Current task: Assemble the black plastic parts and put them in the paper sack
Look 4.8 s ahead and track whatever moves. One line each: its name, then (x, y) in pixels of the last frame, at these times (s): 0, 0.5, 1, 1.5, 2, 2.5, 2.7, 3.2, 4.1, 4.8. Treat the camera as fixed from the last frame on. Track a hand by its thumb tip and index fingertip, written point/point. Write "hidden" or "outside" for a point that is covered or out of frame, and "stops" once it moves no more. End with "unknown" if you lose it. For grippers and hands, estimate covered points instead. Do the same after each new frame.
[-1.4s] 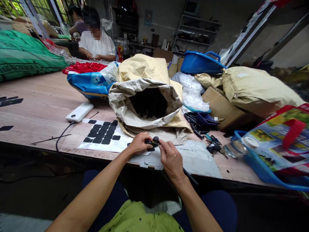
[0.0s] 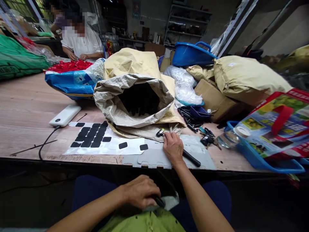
small hammer with black handle: (182, 151) (182, 151) (182, 150) (181, 151) (182, 151) (168, 153) (167, 153) (168, 157) (181, 151) (181, 151)
black plastic part: hidden hidden hidden (139, 110) (146, 141) (145, 140) (145, 140) (144, 140) (145, 141) (155, 193)
left hand: (150, 204)/(155, 198) (146, 190)/(146, 189) (145, 115)/(145, 117) (137, 114)/(134, 113) (142, 143)/(142, 140) (141, 143)/(142, 140) (141, 143)/(142, 140) (140, 142)/(142, 140) (142, 145)/(142, 140) (149, 199)/(152, 192)
right hand: (161, 138)/(160, 134) (161, 138)/(160, 134) (161, 138)/(160, 134) (161, 138)/(160, 135) (161, 138)/(160, 134) (154, 140)/(151, 134) (150, 141)/(147, 134) (153, 143)/(150, 137) (161, 138)/(160, 134) (161, 139)/(160, 134)

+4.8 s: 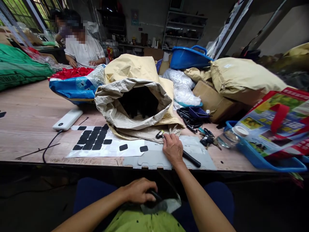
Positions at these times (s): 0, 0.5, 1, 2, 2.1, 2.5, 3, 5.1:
small hammer with black handle: (181, 152) (182, 151) (182, 151) (181, 152) (180, 152) (166, 156) (167, 155) (181, 150)
left hand: (150, 201)/(153, 194) (142, 191)/(145, 187) (143, 112)/(141, 114) (142, 145)/(142, 141) stops
right hand: (161, 140)/(160, 136) (161, 140)/(160, 136) (161, 140)/(160, 136) (161, 139)/(160, 136) (162, 139)/(160, 134) (150, 143)/(146, 137) (151, 143)/(147, 137) (161, 139)/(160, 135)

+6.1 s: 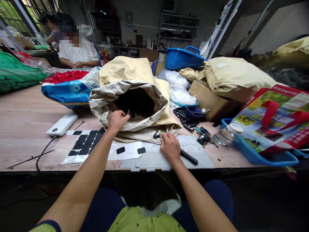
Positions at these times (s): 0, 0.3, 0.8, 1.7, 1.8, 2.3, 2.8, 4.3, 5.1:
small hammer with black handle: (179, 150) (178, 151) (178, 150) (165, 156) (165, 157) (178, 151) stops
black plastic part: (127, 113) (145, 143) (145, 144) (143, 142) (142, 142) (145, 143) (145, 144) hidden hidden
left hand: (125, 118)/(122, 119) (138, 147)/(136, 146) (139, 147)/(139, 143) (138, 146)/(140, 143) (138, 146)/(140, 143) (138, 148)/(139, 143) (139, 149)/(140, 143) (146, 196)/(147, 189) (132, 117)/(128, 116)
right hand: (158, 140)/(157, 136) (158, 140)/(157, 136) (158, 139)/(157, 136) (148, 144)/(145, 138) (149, 145)/(146, 139) (159, 139)/(157, 136) stops

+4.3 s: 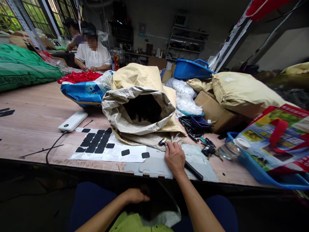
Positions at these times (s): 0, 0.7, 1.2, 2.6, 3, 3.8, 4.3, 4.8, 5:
small hammer with black handle: (183, 161) (183, 162) (183, 161) (176, 161) (182, 159) stops
black plastic part: hidden hidden (148, 150) (148, 149) (147, 150) (147, 195) hidden hidden hidden
left hand: (146, 203)/(146, 196) (138, 121)/(134, 120) (141, 153)/(141, 150) (142, 153)/(142, 149) (142, 154)/(143, 149) (141, 189)/(146, 191) (142, 181)/(137, 184) unknown
right hand: (163, 147)/(163, 143) (163, 148)/(163, 143) (163, 147)/(162, 143) (159, 146)/(157, 140) (163, 146)/(161, 142) stops

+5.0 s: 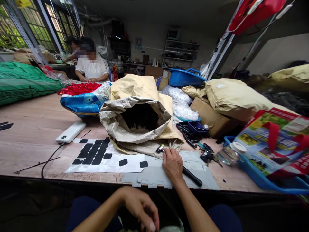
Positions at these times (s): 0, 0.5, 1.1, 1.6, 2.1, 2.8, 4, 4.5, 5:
small hammer with black handle: (181, 168) (181, 168) (181, 167) (180, 167) (181, 167) (164, 173) (181, 166) stops
black plastic part: hidden hidden (143, 125) (141, 132) (147, 157) (145, 156) (145, 157) (145, 207) hidden
left hand: (146, 229)/(149, 229) (153, 129)/(153, 122) (138, 133)/(141, 123) (136, 138)/(139, 131) (141, 160)/(143, 156) (143, 160)/(142, 159) (138, 160)/(140, 157) (143, 225)/(145, 215) (142, 210)/(141, 207)
right hand: (161, 155)/(160, 150) (161, 155)/(160, 151) (161, 154)/(160, 150) (161, 154)/(160, 150) (161, 154)/(160, 150) (148, 159)/(145, 152) (162, 152)/(161, 149) stops

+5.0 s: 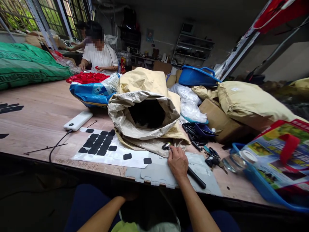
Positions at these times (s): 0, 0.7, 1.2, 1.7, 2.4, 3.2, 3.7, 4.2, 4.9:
small hammer with black handle: (186, 168) (186, 168) (186, 168) (180, 170) (173, 172) (185, 168) stops
black plastic part: hidden hidden (152, 154) (151, 154) (150, 154) (150, 155) (147, 218) hidden hidden
left hand: (141, 205)/(140, 202) (141, 126)/(139, 124) (146, 157)/(145, 154) (144, 157)/(144, 154) (144, 158)/(144, 154) (145, 158)/(144, 154) (142, 226)/(142, 220) unknown
right hand: (167, 151)/(166, 148) (167, 152)/(166, 148) (166, 152)/(165, 149) (163, 152)/(160, 147) (156, 156)/(153, 150) (166, 152)/(165, 148) stops

